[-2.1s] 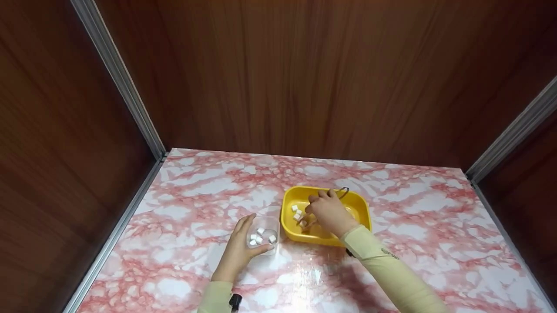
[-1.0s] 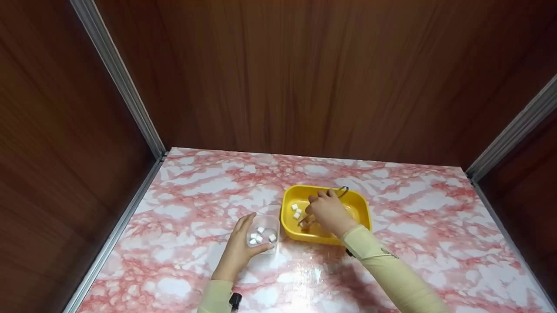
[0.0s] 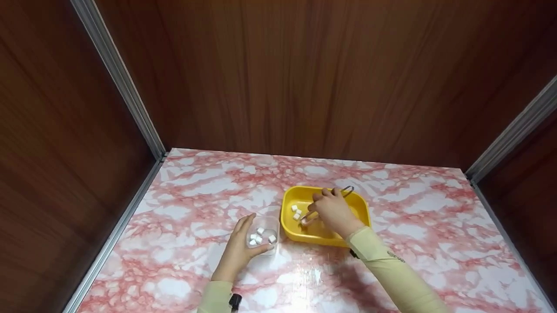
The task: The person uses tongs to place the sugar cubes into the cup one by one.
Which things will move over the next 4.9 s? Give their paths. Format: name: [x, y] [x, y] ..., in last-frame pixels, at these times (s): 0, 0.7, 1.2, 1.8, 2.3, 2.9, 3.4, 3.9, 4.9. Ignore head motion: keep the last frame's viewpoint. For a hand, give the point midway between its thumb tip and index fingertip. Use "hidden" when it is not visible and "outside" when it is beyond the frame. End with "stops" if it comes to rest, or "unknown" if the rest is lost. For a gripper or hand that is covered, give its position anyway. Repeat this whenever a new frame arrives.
metal tongs: [326, 205] [328, 201] [326, 200] [319, 199] [309, 208] [298, 217] [294, 217] stops
white sugar cube: [304, 222] [302, 217] [298, 215] [291, 213] [280, 221] [271, 230] [267, 232] [267, 233] [266, 240]
right hand: [317, 212] [317, 209] [315, 206] [305, 206] [295, 214] [287, 221] [283, 222] stops

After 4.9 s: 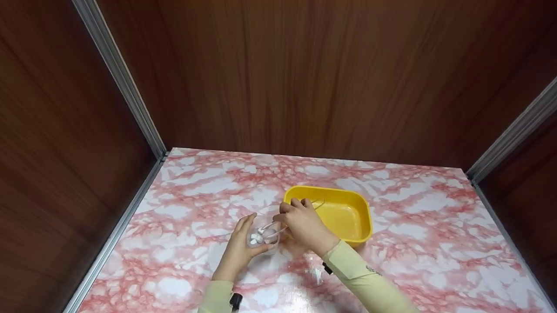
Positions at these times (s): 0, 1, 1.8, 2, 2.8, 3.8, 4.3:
metal tongs: [293, 218] [310, 207] [320, 202] [322, 200] [324, 194] [320, 193] [319, 192]
right hand: [283, 223] [295, 212] [306, 207] [308, 204] [313, 199] [311, 196] [309, 196]

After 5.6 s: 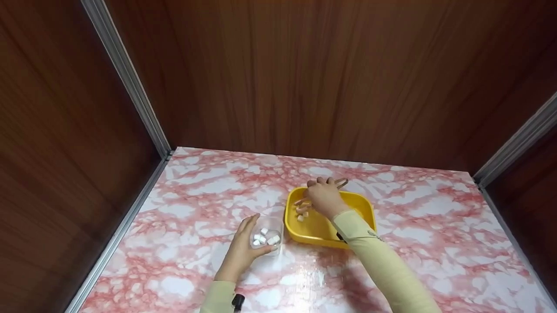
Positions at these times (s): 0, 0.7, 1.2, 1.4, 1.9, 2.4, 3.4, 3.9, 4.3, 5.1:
metal tongs: [322, 195] [322, 194] [321, 195] [321, 195] [323, 195] [324, 195] [330, 198] [333, 199] [335, 199] [330, 199]
right hand: [311, 199] [310, 198] [309, 202] [308, 202] [309, 201] [314, 199] [319, 204] [321, 205] [322, 205] [317, 205]

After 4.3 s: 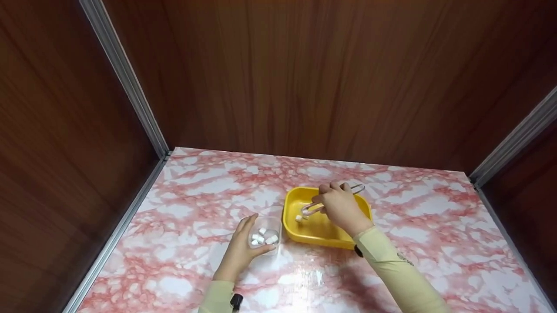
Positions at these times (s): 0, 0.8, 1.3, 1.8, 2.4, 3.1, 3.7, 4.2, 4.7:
metal tongs: [333, 199] [328, 198] [317, 202] [307, 208] [296, 217] [295, 218] [295, 218] [299, 216] [310, 209]
white sugar cube: [305, 211] [299, 211] [288, 217] [279, 224] [271, 231] stops
right hand: [320, 205] [315, 205] [304, 209] [293, 216] [286, 220] [287, 222] [286, 223] [288, 221] [295, 214]

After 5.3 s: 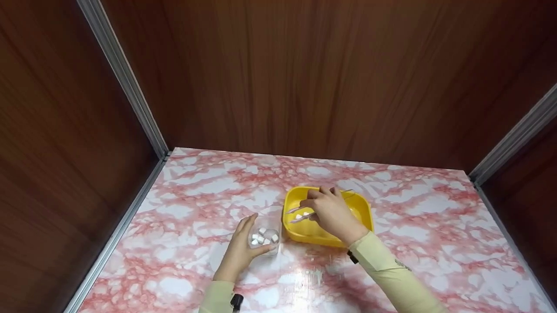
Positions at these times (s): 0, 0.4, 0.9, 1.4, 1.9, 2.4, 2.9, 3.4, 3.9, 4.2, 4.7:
right hand: [308, 210] [313, 208] [319, 207] stops

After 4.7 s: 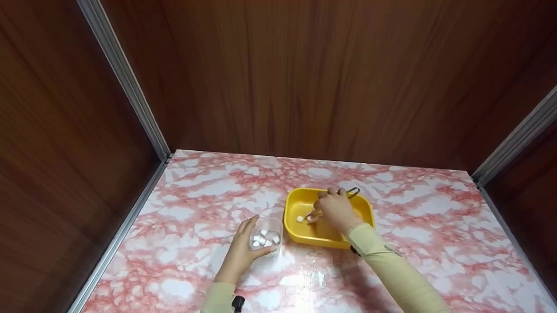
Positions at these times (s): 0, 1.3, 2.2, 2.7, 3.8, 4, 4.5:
metal tongs: [332, 203] [337, 201] [334, 200] [331, 200] [311, 209] [304, 212] [294, 215]
white sugar cube: [310, 217] [311, 215] [308, 214] [304, 215] [284, 226] [278, 230] [269, 234]
right hand: [320, 209] [325, 207] [323, 206] [319, 207] [298, 217] [291, 220] [283, 225]

